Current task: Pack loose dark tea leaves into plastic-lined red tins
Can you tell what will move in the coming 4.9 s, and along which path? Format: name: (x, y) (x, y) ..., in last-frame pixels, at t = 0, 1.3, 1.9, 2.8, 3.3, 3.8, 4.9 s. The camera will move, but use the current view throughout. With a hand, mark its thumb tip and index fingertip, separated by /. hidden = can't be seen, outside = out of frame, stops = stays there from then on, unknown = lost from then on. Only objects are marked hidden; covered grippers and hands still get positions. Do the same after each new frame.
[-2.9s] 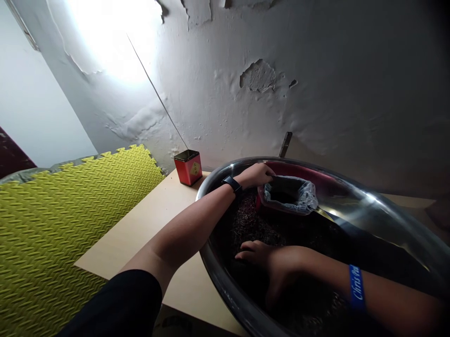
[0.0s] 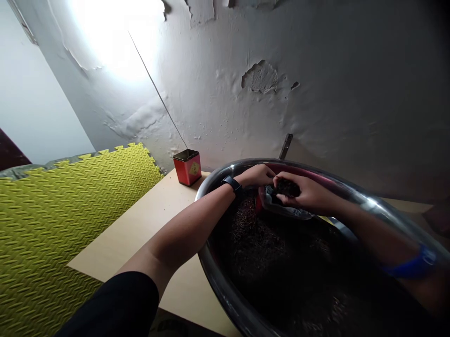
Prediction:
left hand: (273, 182)/(275, 184) (274, 182)/(278, 182) (274, 182)/(278, 184) (273, 184)/(276, 186) (274, 183)/(280, 184) (276, 192)/(278, 191) (268, 185)/(270, 188)
right hand: (278, 198)/(270, 189) (274, 242)/(260, 243) (259, 285)/(242, 243) (276, 195)/(269, 190) (292, 203)/(281, 203) (292, 200)/(278, 197) (281, 322)/(238, 256)

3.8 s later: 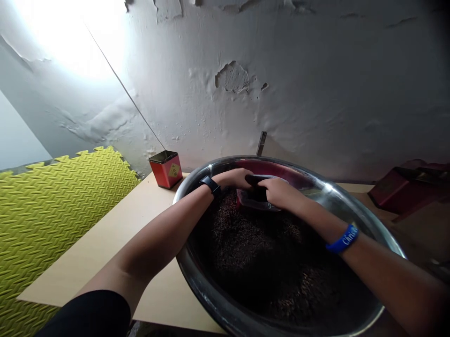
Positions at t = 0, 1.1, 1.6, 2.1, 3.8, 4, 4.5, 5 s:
left hand: (251, 187)/(254, 186) (245, 181)/(247, 184) (245, 181)/(248, 184) (248, 184)/(249, 187) (248, 182)/(248, 186) (247, 182)/(249, 186) (247, 182)/(250, 185) (250, 178)/(247, 183)
right hand: (266, 193)/(255, 191) (259, 305)/(221, 252) (249, 286)/(228, 268) (252, 192)/(247, 187) (253, 269)/(240, 257) (239, 241)/(234, 233) (256, 194)/(251, 185) (259, 186)/(254, 184)

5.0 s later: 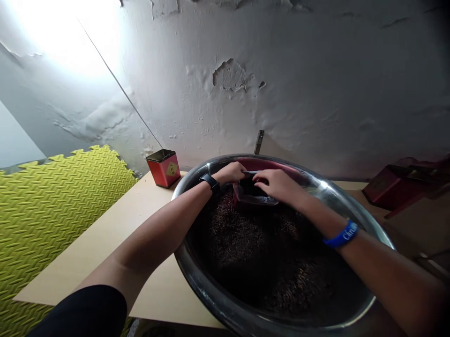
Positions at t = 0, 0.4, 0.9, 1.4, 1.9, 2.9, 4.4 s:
right hand: (257, 184)/(251, 182) (258, 184)/(255, 183) (265, 174)/(264, 169) (262, 175)/(252, 172) (267, 310)/(220, 267) (259, 183)/(254, 169) (276, 305)/(252, 283)

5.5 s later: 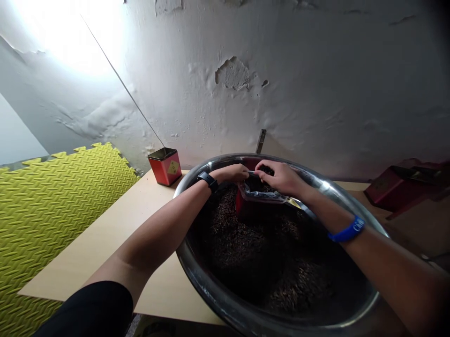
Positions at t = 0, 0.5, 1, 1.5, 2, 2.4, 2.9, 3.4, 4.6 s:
clear plastic liner bag: hidden (258, 187) (263, 185) (262, 185) (260, 186) (260, 186) (263, 184) (266, 183) (267, 186)
right hand: (254, 178)/(251, 177) (271, 183)/(256, 182) (279, 229)/(269, 229) (301, 290)/(277, 277) (266, 195)/(264, 197) (265, 178)/(251, 178) (272, 180)/(277, 184) (280, 179)/(270, 175) (276, 194)/(264, 186)

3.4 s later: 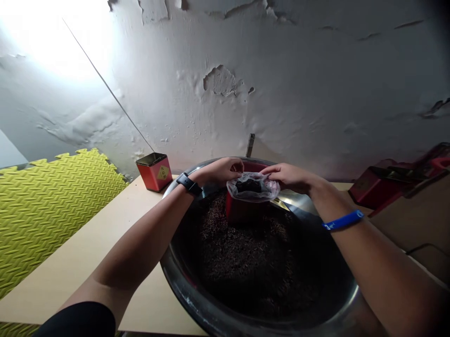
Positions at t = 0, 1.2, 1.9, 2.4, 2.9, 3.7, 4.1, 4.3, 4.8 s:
red square tea tin: (249, 206) (249, 206) (247, 206) (245, 206) (247, 205) (246, 205) (244, 206) (245, 203) (262, 194)
black tin lid: (284, 207) (284, 207) (280, 202) (277, 169) (249, 180) (243, 183) (241, 184) (244, 184) (267, 172)
left hand: (242, 177)/(243, 174) (246, 179)/(250, 178) (240, 184)/(252, 188) (241, 181)/(251, 182) (232, 179)/(237, 179) (235, 174)/(234, 178) (238, 177)/(241, 177) (240, 173)/(243, 175) (253, 184)/(267, 157)
right hand: (265, 182)/(256, 178) (260, 197)/(249, 189) (275, 203)/(273, 196) (283, 167)/(283, 162) (260, 171)/(260, 177) (252, 176)/(248, 178) (246, 180)/(241, 173) (251, 174)/(245, 174) (277, 194)/(274, 167)

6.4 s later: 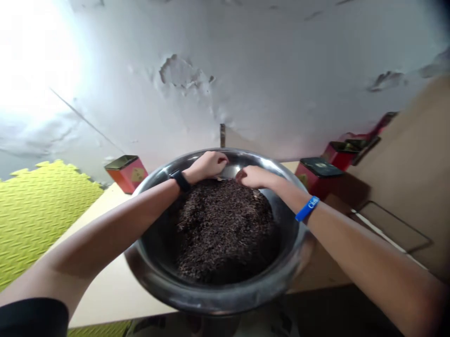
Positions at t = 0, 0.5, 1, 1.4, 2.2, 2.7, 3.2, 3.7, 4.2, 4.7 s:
red square tea tin: (127, 174) (130, 177) (125, 181) (151, 136) (227, 173) (221, 175) (222, 177) (219, 182) stops
black tin lid: (122, 162) (128, 161) (115, 168) (152, 124) (232, 161) (245, 159) hidden hidden hidden hidden
clear plastic liner bag: hidden hidden hidden hidden hidden (220, 163) (220, 170) (217, 173) (218, 166) (214, 164)
left hand: (225, 161)/(227, 164) (115, 172)/(116, 164) (99, 183)/(103, 183) (121, 147)/(129, 147) (217, 175)/(218, 174) (209, 169)/(204, 160) (203, 173)/(205, 158) (205, 169)/(211, 166) (207, 160)/(211, 162) (200, 162)/(207, 157)
right hand: (240, 181)/(236, 182) (130, 168)/(126, 163) (115, 170)/(116, 173) (140, 132)/(149, 133) (239, 151)/(243, 150) (251, 155)/(248, 150) (236, 155)/(234, 156) (221, 164)/(222, 166) (232, 152)/(231, 146) (219, 153)/(225, 144)

